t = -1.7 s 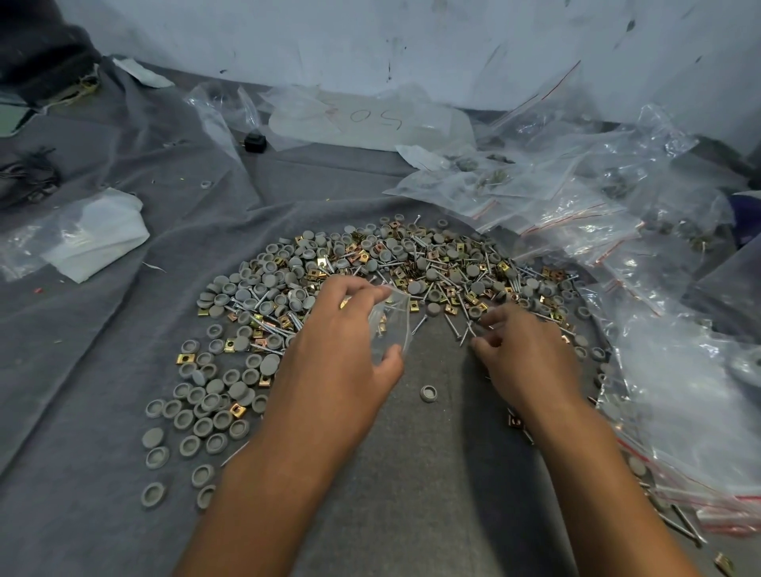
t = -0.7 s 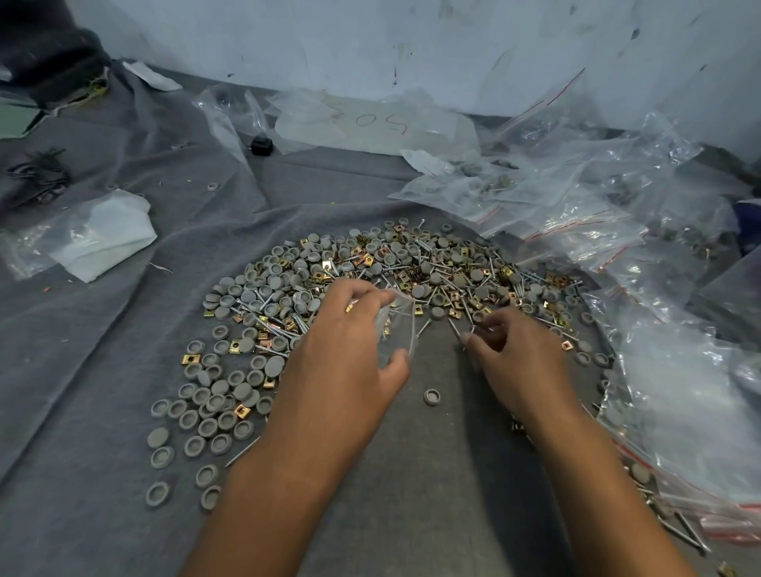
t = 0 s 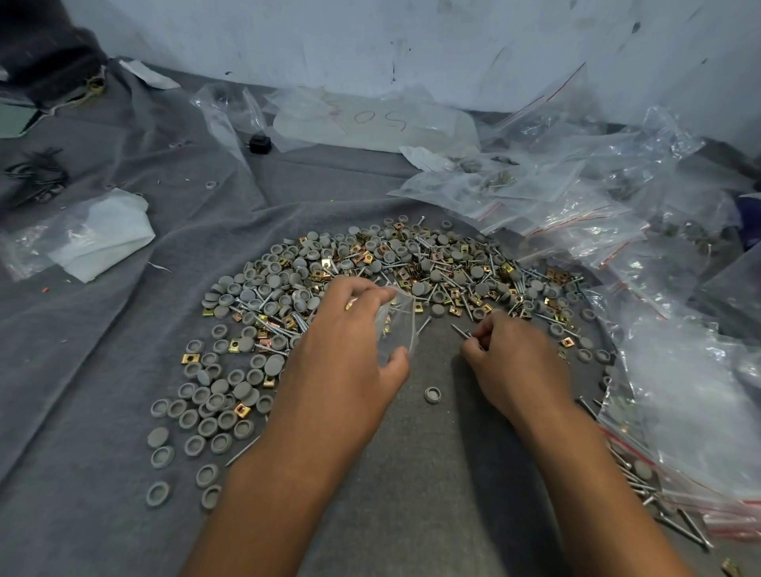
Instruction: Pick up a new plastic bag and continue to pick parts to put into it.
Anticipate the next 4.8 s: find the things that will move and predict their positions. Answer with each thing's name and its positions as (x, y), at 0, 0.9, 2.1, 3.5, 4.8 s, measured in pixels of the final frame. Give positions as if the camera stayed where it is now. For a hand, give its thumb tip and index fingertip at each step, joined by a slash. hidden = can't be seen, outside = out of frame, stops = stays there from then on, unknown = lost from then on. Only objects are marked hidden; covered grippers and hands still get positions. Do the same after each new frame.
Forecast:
small clear zip bag: (397, 324) (390, 314) (359, 305) (377, 327) (353, 310)
left hand: (409, 341)/(396, 277) (396, 367)/(413, 320) (376, 327)/(368, 262) (394, 345)/(396, 282) (370, 331)/(364, 264)
right hand: (469, 332)/(478, 334) (410, 363)/(394, 333) (441, 308)/(449, 306) (377, 328)/(375, 313) (362, 310)/(374, 304)

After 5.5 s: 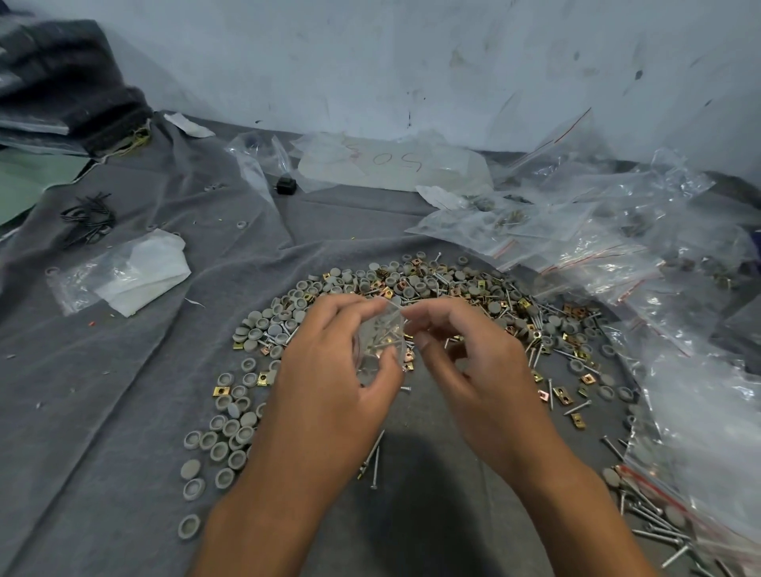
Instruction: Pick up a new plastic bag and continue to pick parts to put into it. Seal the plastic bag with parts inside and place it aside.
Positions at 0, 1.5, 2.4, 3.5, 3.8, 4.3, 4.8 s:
small clear zip bag: (380, 341) (397, 357) (429, 369) (448, 367) (449, 372) (452, 376) (424, 352)
left hand: (393, 343)/(388, 301) (430, 391)/(418, 320) (419, 341)/(385, 318) (420, 336)/(355, 325) (440, 343)/(389, 318) (442, 351)/(387, 324) (425, 336)/(358, 292)
right hand: (417, 332)/(405, 312) (436, 337)/(423, 325) (468, 329)/(488, 285) (511, 332)/(546, 298) (499, 326)/(522, 303) (467, 346)/(486, 310) (409, 293)/(411, 298)

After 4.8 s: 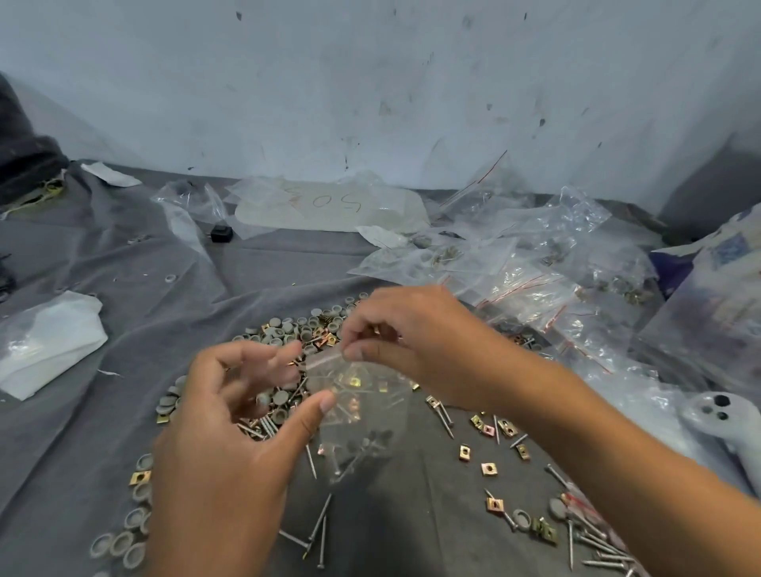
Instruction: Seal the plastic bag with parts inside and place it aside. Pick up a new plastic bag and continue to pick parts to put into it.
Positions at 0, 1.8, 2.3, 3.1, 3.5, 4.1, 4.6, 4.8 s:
clear zip bag with red strip: hidden (656, 497) (463, 473) (392, 421) (433, 468) (255, 357) (280, 371) (285, 370)
left hand: (352, 400)/(280, 359) (355, 403)/(326, 354) (421, 469)/(404, 384) (330, 387)/(315, 383) (449, 439)/(427, 445) (218, 377)/(245, 356) (303, 414)/(289, 355) (267, 404)/(292, 358)
right hand: (340, 349)/(342, 355) (655, 474)/(648, 457) (462, 372)/(436, 351) (447, 436)/(429, 420) (431, 469)/(461, 416) (373, 391)/(367, 385) (365, 380)/(367, 367) (372, 390)/(374, 372)

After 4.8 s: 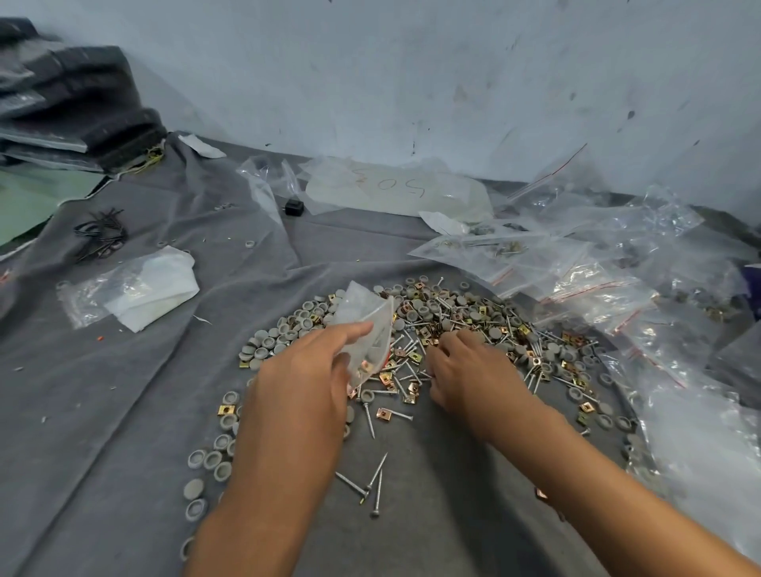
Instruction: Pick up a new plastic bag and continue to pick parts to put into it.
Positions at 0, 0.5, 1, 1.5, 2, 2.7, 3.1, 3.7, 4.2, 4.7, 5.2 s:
clear zip bag with red strip: (363, 333) (373, 346) (384, 360) (346, 346) (348, 351) (357, 358) (358, 357) (358, 362) (358, 360) (359, 360) (370, 367)
silver screw: (402, 415) (402, 415) (402, 415) (398, 416) (390, 390) hidden hidden hidden hidden hidden hidden
brass square clip nut: hidden hidden hidden hidden hidden hidden hidden (423, 406) (420, 404) (420, 391) (376, 354)
left hand: (344, 361)/(371, 323) (365, 352)/(382, 299) (415, 390)/(395, 316) (363, 369)/(340, 304) (370, 373)/(347, 307) (376, 382)/(352, 311) (377, 381)/(353, 311) (377, 384)/(356, 317) (377, 381)/(352, 310) (379, 383)/(353, 311) (388, 386)/(367, 319)
right hand: (429, 368)/(431, 351) (437, 338)/(426, 338) (402, 363)/(388, 350) (405, 412)/(411, 411) (401, 386)/(396, 382) (403, 396)/(415, 385) (404, 366)/(406, 367) (362, 337)/(352, 335) (424, 408)/(423, 398) (429, 397)/(419, 380) (384, 350)/(360, 328)

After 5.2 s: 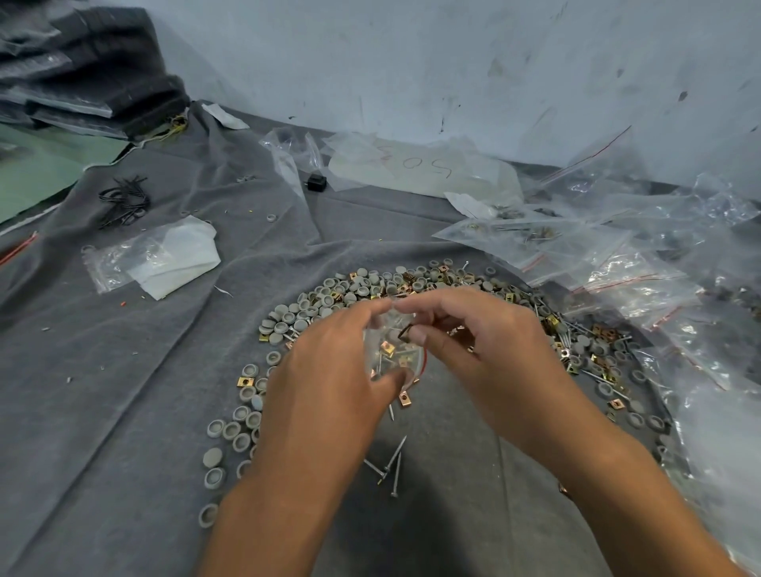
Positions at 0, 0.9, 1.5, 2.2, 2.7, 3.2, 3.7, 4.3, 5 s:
clear zip bag with red strip: (395, 347) (382, 336) (386, 338) (382, 338) (382, 340) (385, 342) (389, 349) (390, 345) (396, 350)
brass square clip nut: (404, 399) (412, 420) hidden hidden hidden hidden hidden hidden hidden
left hand: (413, 368)/(394, 298) (400, 361)/(378, 289) (404, 366)/(383, 298) (402, 367)/(377, 289) (403, 368)/(376, 291) (406, 372)/(382, 295) (408, 378)/(388, 300) (412, 376)/(389, 295) (421, 380)/(400, 298)
right hand: (412, 330)/(389, 306) (410, 422)/(400, 413) (402, 314)/(395, 296) (433, 347)/(425, 343) (417, 356)/(415, 353) (421, 327)/(414, 332) (450, 297)/(445, 281) (443, 276)/(440, 263) (456, 300)/(455, 282)

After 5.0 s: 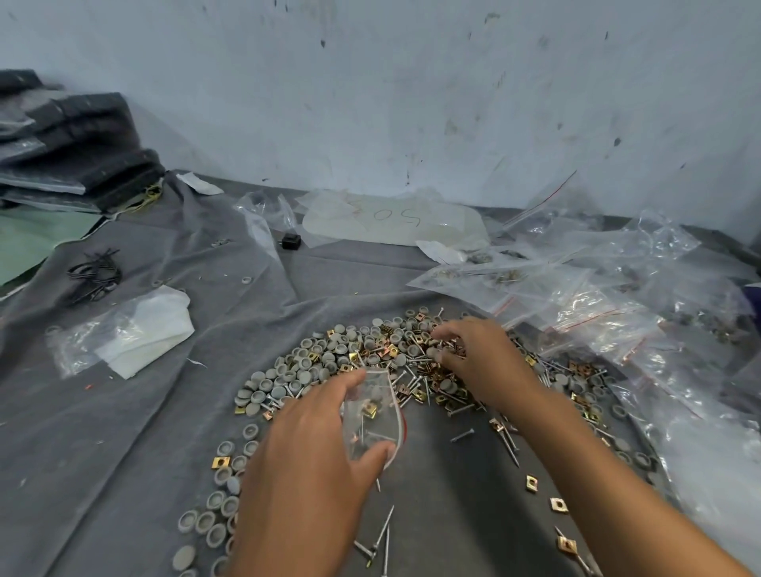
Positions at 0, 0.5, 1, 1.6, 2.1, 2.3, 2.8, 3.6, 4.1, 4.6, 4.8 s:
clear zip bag with red strip: (373, 415) (375, 414) (375, 414) (385, 422) (388, 419) (387, 420) (387, 420) (439, 427) (444, 453) (471, 465) (477, 471)
left hand: (402, 445)/(373, 361) (402, 440)/(372, 356) (401, 440)/(372, 357) (417, 450)/(389, 359) (418, 448)/(391, 360) (416, 447)/(388, 359) (410, 447)/(389, 367) (425, 423)/(401, 366) (431, 431)/(407, 376) (469, 452)/(430, 394) (474, 447)/(428, 397)
right hand: (433, 351)/(430, 332) (429, 358)/(425, 352) (408, 348)/(399, 343) (465, 375)/(464, 363) (456, 363)/(454, 354) (452, 363)/(450, 348) (432, 367)/(422, 372) (446, 369)/(449, 350) (511, 411)/(499, 400) (518, 425)/(503, 415) (503, 446)/(514, 419)

